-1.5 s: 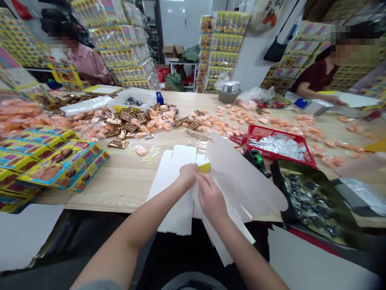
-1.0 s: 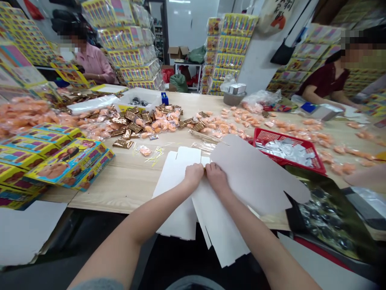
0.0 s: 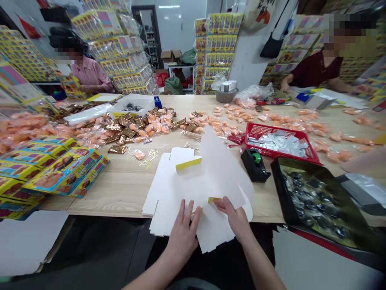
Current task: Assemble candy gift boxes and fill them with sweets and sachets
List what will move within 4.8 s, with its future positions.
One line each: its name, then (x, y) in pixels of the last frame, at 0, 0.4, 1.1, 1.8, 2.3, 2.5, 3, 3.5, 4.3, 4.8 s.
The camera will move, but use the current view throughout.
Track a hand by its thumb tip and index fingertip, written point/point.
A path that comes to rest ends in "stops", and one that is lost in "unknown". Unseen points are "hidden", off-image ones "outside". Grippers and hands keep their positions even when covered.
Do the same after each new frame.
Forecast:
yellow printed cardboard gift box: (210, 187) (210, 182) (211, 183) (180, 190) (182, 188) (182, 188) (190, 181) (206, 183) stops
wrapped wooden skewers: hidden hidden hidden hidden hidden (227, 159) (187, 190) (203, 190) stops
left hand: (191, 235)/(199, 209) (189, 202)/(187, 193) (198, 212)/(195, 210) (192, 223)/(196, 213) (201, 218)/(201, 204) (205, 219)/(204, 206) (193, 222)/(191, 209) (201, 212)/(207, 213) (203, 211)/(205, 199) (203, 211)/(204, 199)
right hand: (226, 195)/(217, 204) (223, 201)/(222, 195) (207, 206)/(206, 208) (219, 192)/(209, 187) (216, 147)/(214, 149) (240, 158)/(238, 158) (200, 198)/(199, 202) (303, 195)/(296, 185) (225, 196)/(226, 197) (368, 194)/(356, 197)

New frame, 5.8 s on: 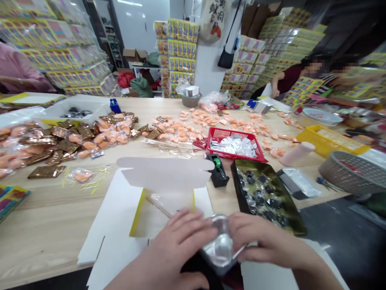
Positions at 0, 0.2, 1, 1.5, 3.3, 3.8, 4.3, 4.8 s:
yellow printed cardboard gift box: (166, 201) (166, 201) hidden hidden hidden hidden hidden (149, 202)
small foil tray: (221, 242) (188, 222) hidden hidden (154, 207) stops
white sachet: hidden hidden hidden (218, 147) hidden hidden (178, 214) (178, 214)
bronze foil packet: hidden hidden hidden hidden hidden hidden (48, 154) (116, 248)
wrapped orange sweet: hidden hidden hidden hidden (70, 141) (61, 152) (76, 180) (109, 241)
left hand: (207, 273)/(211, 238) (178, 243)/(184, 248) unknown
right hand: (240, 258)/(235, 260) (222, 195)/(216, 191) (217, 141)/(220, 142) (215, 142)/(215, 141) unknown

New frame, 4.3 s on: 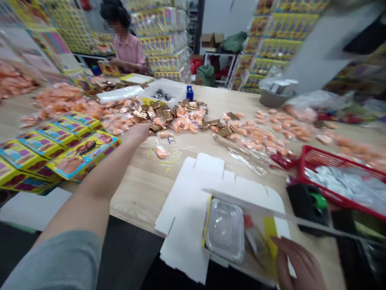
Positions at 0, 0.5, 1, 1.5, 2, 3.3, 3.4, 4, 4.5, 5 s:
yellow printed cardboard gift box: hidden (266, 239) (266, 239) (266, 239) (253, 229) (237, 221) (238, 222) (241, 215) (241, 215) (242, 221)
small foil tray: (226, 230) (226, 230) (226, 230) (228, 233) (228, 234) (221, 225) (220, 223) (227, 224) stops
bronze foil packet: (151, 129) (240, 287) (253, 268) (247, 261) (241, 246) stops
wrapped orange sweet: (170, 161) (213, 255) (229, 246) (239, 246) (237, 230) stops
wrapped orange sweet: hidden hidden hidden hidden hidden (315, 150) (304, 159) (224, 227) (244, 254) (249, 247)
wrapped orange sweet: hidden hidden hidden hidden hidden (327, 139) (322, 150) (282, 242) (250, 241) (253, 239)
left hand: (155, 133)/(150, 131) (220, 246)/(210, 227) (225, 231)/(215, 207) (229, 248)/(235, 227) (224, 250)/(226, 220) (214, 248)/(224, 237) (214, 242)/(222, 229) (230, 237)/(230, 217) (241, 244)/(237, 228) (230, 243)/(228, 217)

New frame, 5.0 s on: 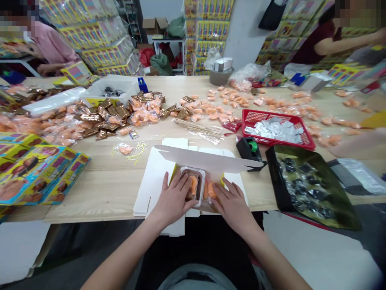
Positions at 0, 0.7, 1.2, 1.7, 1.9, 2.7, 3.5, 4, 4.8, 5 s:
yellow printed cardboard gift box: (203, 179) (196, 200) (197, 176) (196, 178) (196, 176) (195, 178) (197, 185) (200, 181) stops
piece of clear tape: hidden hidden hidden hidden hidden hidden hidden (265, 160) (232, 186) (223, 183)
left hand: (195, 197)/(192, 180) (168, 207)/(174, 184) (178, 184)/(178, 163) (180, 179)/(176, 165) (181, 177)/(173, 158) (163, 168)/(169, 152) (203, 188)/(225, 174) (202, 185)/(223, 172) (204, 191)/(219, 183) (205, 194)/(214, 190)
right hand: (216, 198)/(213, 190) (218, 215)/(221, 194) (221, 188)/(218, 173) (225, 153)/(225, 159) (227, 179)/(222, 168) (220, 186)/(222, 172) (256, 169)/(250, 165) (263, 157)/(264, 157) (234, 186)/(230, 172) (223, 181)/(232, 167)

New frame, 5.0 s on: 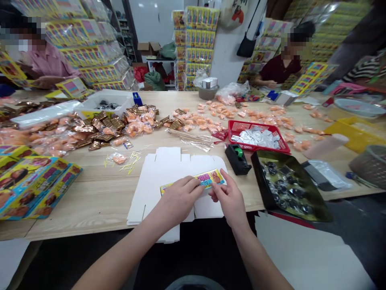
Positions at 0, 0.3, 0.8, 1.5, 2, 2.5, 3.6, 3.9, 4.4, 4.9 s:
piece of clear tape: hidden hidden hidden hidden hidden (248, 176) (250, 174) (248, 175) (206, 194) (180, 196)
left hand: (196, 194)/(204, 191) (196, 193)/(211, 181) (206, 182)/(204, 178) (203, 186)/(207, 170) (198, 185)/(212, 174) (199, 185)/(212, 175) (188, 195)/(197, 178) (178, 195)/(184, 184) (169, 196)/(176, 193) (171, 202)/(180, 192)
right hand: (211, 181)/(220, 170) (210, 182)/(222, 171) (213, 188)/(228, 173) (249, 161)/(249, 162) (250, 175)/(250, 177) (251, 173)/(252, 174) (246, 173)/(251, 176) (243, 173)/(248, 176) (208, 197)/(208, 187) (179, 189)/(196, 177)

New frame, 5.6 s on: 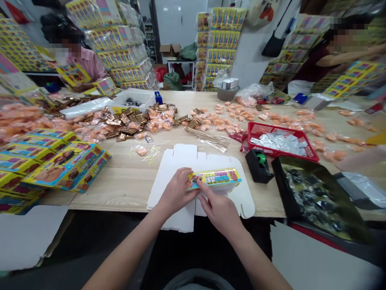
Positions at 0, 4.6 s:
yellow printed cardboard gift box: (213, 180) (55, 148)
left hand: (197, 189)/(195, 174) (199, 169)/(196, 165)
right hand: (207, 193)/(205, 180) (218, 188)/(207, 177)

